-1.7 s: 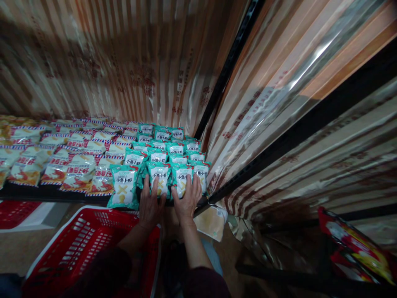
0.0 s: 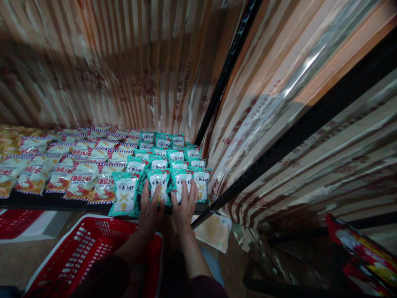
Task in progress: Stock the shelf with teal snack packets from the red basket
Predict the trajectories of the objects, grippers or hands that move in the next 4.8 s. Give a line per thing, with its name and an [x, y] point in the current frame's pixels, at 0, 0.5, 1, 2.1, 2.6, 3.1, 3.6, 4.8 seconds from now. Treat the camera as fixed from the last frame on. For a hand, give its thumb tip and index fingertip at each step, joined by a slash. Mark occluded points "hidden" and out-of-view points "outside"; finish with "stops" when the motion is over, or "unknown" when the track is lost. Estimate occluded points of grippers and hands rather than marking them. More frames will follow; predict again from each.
left hand: [161, 199]/[161, 185] [177, 210]/[181, 195] [182, 197]/[175, 182] [184, 196]/[176, 180] [182, 212]/[180, 194] [173, 216]/[175, 198] [157, 215]/[162, 196] [124, 218]/[124, 202]
right hand: [174, 192]/[183, 182] [180, 194]/[189, 182] [184, 193]/[197, 182] [187, 194]/[196, 182] [183, 199]/[189, 185] [177, 195]/[184, 182] [175, 195]/[184, 182] [131, 220]/[129, 204]

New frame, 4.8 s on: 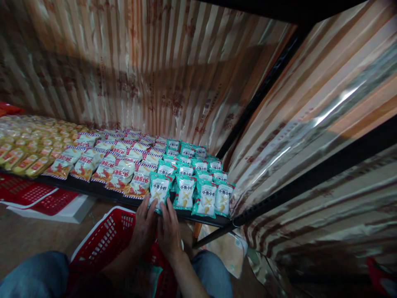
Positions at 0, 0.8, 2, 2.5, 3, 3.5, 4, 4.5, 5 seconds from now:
teal snack packet: [151, 280] [151, 280] hidden [139, 265] [138, 256] [136, 269] [137, 266] [143, 249] [158, 246]

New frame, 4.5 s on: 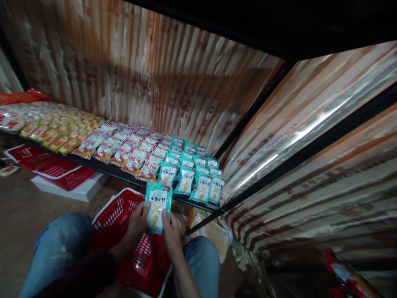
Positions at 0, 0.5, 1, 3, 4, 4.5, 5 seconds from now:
teal snack packet: [157, 209] [167, 208] [174, 211] [161, 220] [163, 222] [164, 224] [165, 225]
left hand: [152, 203]/[153, 205] [160, 204]/[160, 210] [165, 206]/[164, 216] [159, 211]/[164, 216] [159, 212]/[166, 212] [164, 221]/[168, 221] unknown
right hand: [165, 210]/[158, 210] [178, 210]/[168, 217] [184, 215]/[174, 221] [167, 226]/[164, 216] [170, 223]/[172, 212] [172, 223]/[173, 214] [174, 227]/[172, 223]

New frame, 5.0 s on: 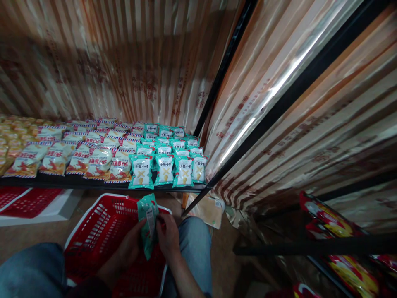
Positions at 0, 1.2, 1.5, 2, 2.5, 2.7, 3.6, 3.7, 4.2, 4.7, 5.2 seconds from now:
teal snack packet: [148, 224] [157, 217] [163, 214] [176, 203] [186, 186] [189, 178] [199, 175] [200, 175] [199, 173] stops
right hand: [159, 221]/[157, 217] [165, 222]/[162, 217] [171, 217]/[166, 214] [185, 208]/[187, 200] [192, 197]/[196, 187] [191, 198]/[196, 186] [192, 197]/[200, 187] [191, 196]/[201, 186] [192, 194]/[200, 184] [193, 192]/[202, 182] [191, 190]/[200, 180]

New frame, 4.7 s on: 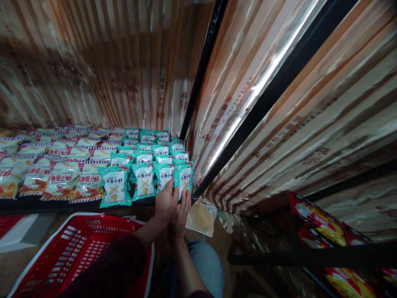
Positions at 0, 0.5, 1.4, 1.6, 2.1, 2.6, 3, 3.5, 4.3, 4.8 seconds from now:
left hand: [177, 188]/[177, 181] [175, 188]/[173, 174] [174, 189]/[174, 177] [172, 189]/[173, 178] [175, 190]/[176, 180] [171, 193]/[177, 184] [171, 195]/[176, 184] [170, 199]/[177, 186] [166, 203]/[173, 190] [167, 204]/[176, 189]
right hand: [175, 205]/[185, 193] [174, 202]/[183, 190] [177, 194]/[181, 184] [176, 193]/[183, 181] [176, 191]/[182, 180] [176, 186]/[184, 175] stops

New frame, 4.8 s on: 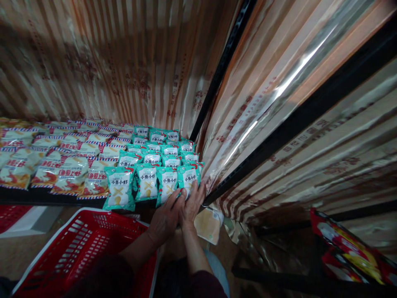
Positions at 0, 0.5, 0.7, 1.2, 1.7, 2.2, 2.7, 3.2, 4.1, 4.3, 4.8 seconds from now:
left hand: [174, 209]/[185, 195] [185, 202]/[187, 189] [185, 203]/[186, 190] [184, 205]/[189, 195] [182, 202]/[189, 185] [182, 203]/[187, 187] [181, 204]/[184, 188] [183, 200]/[188, 185] [187, 202]/[194, 185] [185, 202]/[193, 185] [170, 205]/[175, 193]
right hand: [185, 191]/[196, 180] [195, 188]/[203, 177] [193, 181]/[204, 173] [196, 178]/[203, 168] [192, 181]/[198, 171] [193, 184]/[200, 172] [190, 182]/[196, 172] [189, 183]/[192, 173] [193, 185]/[201, 175] [193, 184]/[200, 174] [188, 184]/[199, 174]

